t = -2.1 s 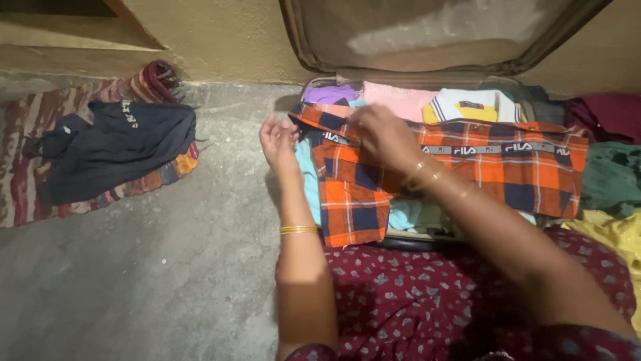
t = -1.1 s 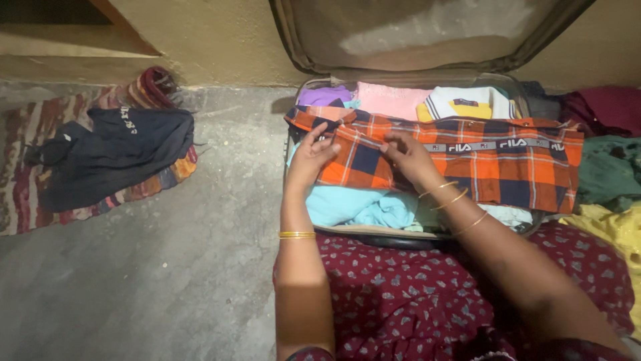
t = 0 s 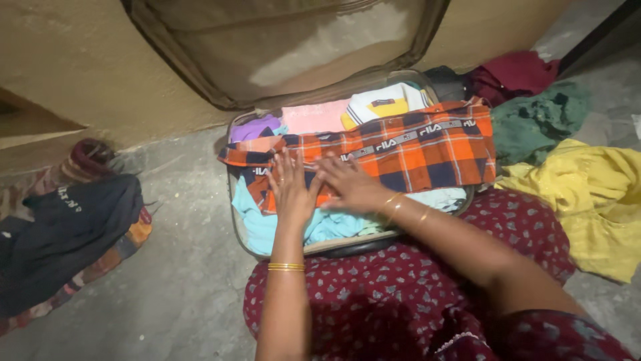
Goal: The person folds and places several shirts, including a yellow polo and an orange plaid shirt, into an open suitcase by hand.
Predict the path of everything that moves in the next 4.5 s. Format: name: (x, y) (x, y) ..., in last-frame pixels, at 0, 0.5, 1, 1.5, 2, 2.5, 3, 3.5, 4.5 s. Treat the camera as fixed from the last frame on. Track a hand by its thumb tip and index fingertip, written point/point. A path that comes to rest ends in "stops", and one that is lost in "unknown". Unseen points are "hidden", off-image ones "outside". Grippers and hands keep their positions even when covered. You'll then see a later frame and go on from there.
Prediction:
orange plaid shirt: (369, 158) (364, 158) (365, 157) (368, 156) (354, 162) (350, 165) (350, 164) (345, 164) (343, 166)
left hand: (323, 174)/(297, 150) (331, 178)/(298, 151) (333, 179)/(299, 151) (331, 177)/(300, 151) (313, 169)/(292, 149) (311, 171)/(289, 152) (310, 172)/(289, 153) (310, 172)/(289, 153) (270, 169)/(288, 156)
right hand: (320, 210)/(316, 163) (427, 148)/(433, 109) (479, 126)/(475, 115) (482, 117)/(478, 111) (412, 115)/(416, 105) (450, 106)/(451, 96) (453, 105)/(458, 103) (430, 100)/(435, 81) (419, 134)/(428, 108)

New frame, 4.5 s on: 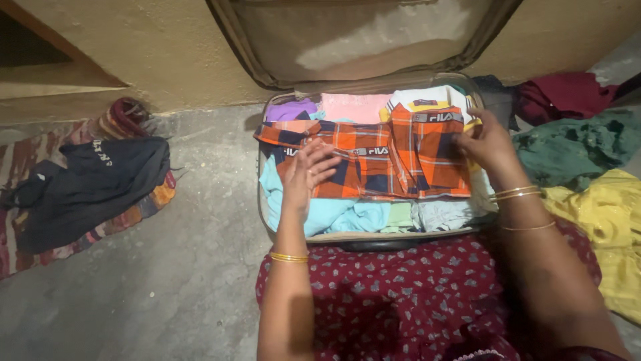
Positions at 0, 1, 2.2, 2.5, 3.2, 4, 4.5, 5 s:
orange plaid shirt: (371, 160) (342, 160) (333, 162) (330, 161) (330, 160) (295, 148) stops
left hand: (299, 153)/(317, 143) (323, 159)/(322, 144) (314, 159)/(306, 144) (318, 161)/(308, 144) (250, 155)/(256, 144) (282, 167)/(263, 142) (261, 164)/(242, 148) (282, 156)/(266, 143)
right hand: (454, 140)/(468, 114) (409, 134)/(412, 114) (337, 152)/(353, 137) (342, 139)/(345, 125) (387, 139)/(393, 133) (350, 116)/(349, 103) (265, 176)/(259, 146) (276, 172)/(271, 149)

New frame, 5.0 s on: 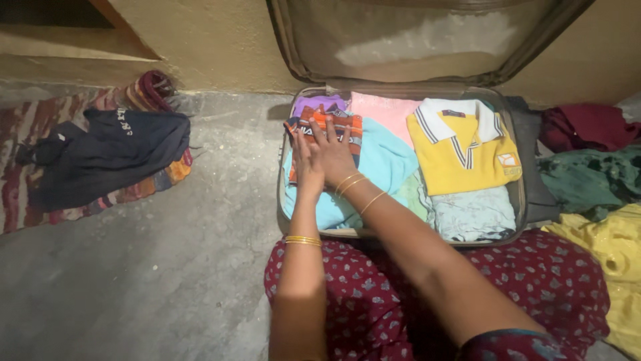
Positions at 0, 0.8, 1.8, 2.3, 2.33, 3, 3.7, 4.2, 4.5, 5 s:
orange plaid shirt: (327, 143) (327, 150) (327, 150) (328, 144) (328, 144) (409, 99) (416, 200) stops
left hand: (316, 144)/(298, 130) (357, 178)/(310, 135) (362, 184)/(314, 135) (344, 157)/(306, 133) (341, 155)/(306, 133) (323, 149)/(304, 131) (385, 169)/(376, 153) (403, 185)/(404, 174) (391, 158)/(385, 153) (411, 186)/(403, 170)
right hand: (305, 160)/(303, 137) (359, 115)/(340, 116) (346, 155)/(345, 130) (340, 146)/(342, 142) (336, 147)/(340, 140) (444, 153)/(435, 117) (417, 209)/(427, 199) (406, 171)/(420, 148) (415, 193)/(423, 175) (425, 176)/(420, 172)

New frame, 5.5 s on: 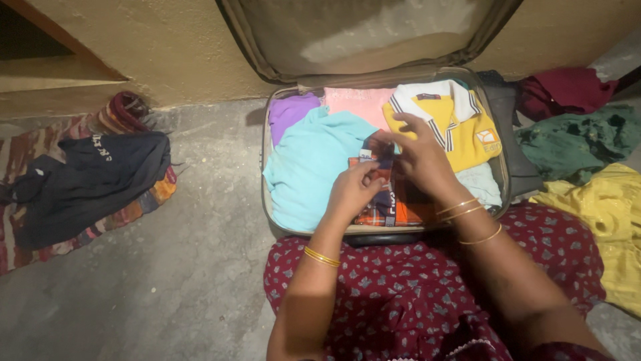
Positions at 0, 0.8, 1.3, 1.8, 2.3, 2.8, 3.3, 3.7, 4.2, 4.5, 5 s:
left hand: (383, 182)/(377, 164) (369, 157)/(374, 142) (363, 152)/(367, 140) (383, 165)/(371, 158) (377, 183)/(371, 169) (368, 185)/(359, 167) (370, 177)/(363, 153) (395, 192)/(386, 172) (377, 168)/(377, 161) (371, 166)/(371, 159) (373, 166)/(383, 155)
right hand: (403, 156)/(383, 134) (397, 145)/(391, 139) (389, 154)/(408, 161) (396, 160)/(395, 153) (390, 173)/(378, 154) (405, 148)/(399, 126) (391, 135)/(393, 118) (402, 157)/(397, 146) (409, 156)/(404, 141) (401, 176)/(411, 155) (399, 176)/(402, 167)

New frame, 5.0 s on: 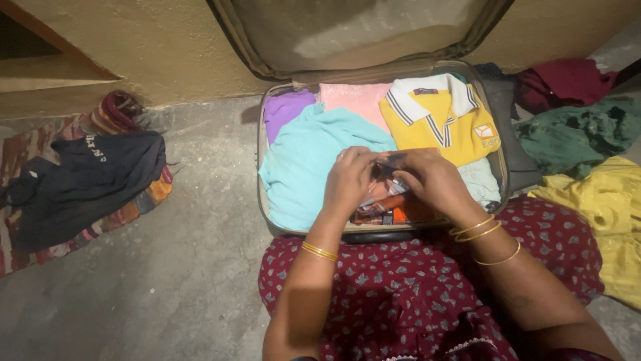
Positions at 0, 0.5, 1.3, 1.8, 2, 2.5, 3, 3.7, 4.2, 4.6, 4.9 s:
left hand: (372, 165)/(382, 154) (358, 154)/(355, 142) (377, 170)/(364, 163) (366, 181)/(360, 175) (376, 191)/(356, 172) (360, 213)/(352, 175) (374, 203)/(376, 158) (369, 163)/(355, 158) (375, 169)/(358, 165) (363, 179)/(356, 164) (365, 182)/(362, 161)
right hand: (398, 175)/(401, 166) (413, 156)/(415, 149) (398, 152)/(393, 140) (380, 161)/(368, 150) (381, 160)/(367, 148) (365, 192)/(362, 161) (363, 195)/(364, 160) (377, 137)/(378, 134) (378, 147)/(374, 137) (384, 129)/(372, 125) (383, 154)/(371, 151)

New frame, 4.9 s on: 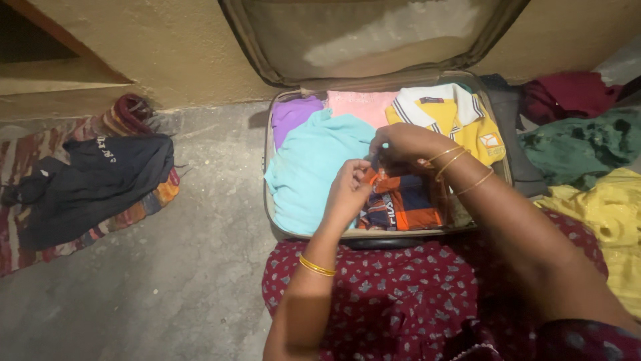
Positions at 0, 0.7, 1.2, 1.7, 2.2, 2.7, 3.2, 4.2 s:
left hand: (369, 186)/(367, 165) (375, 194)/(365, 168) (377, 197)/(376, 154) (377, 210)/(363, 153) (386, 199)/(367, 151) (383, 209)/(375, 158) (380, 190)/(377, 175) (362, 152)/(368, 159)
right hand: (388, 158)/(376, 155) (403, 166)/(400, 151) (397, 164)/(394, 147) (376, 187)/(368, 156) (384, 184)/(384, 141) (390, 197)/(374, 168) (392, 187)/(387, 178) (382, 200)/(384, 177)

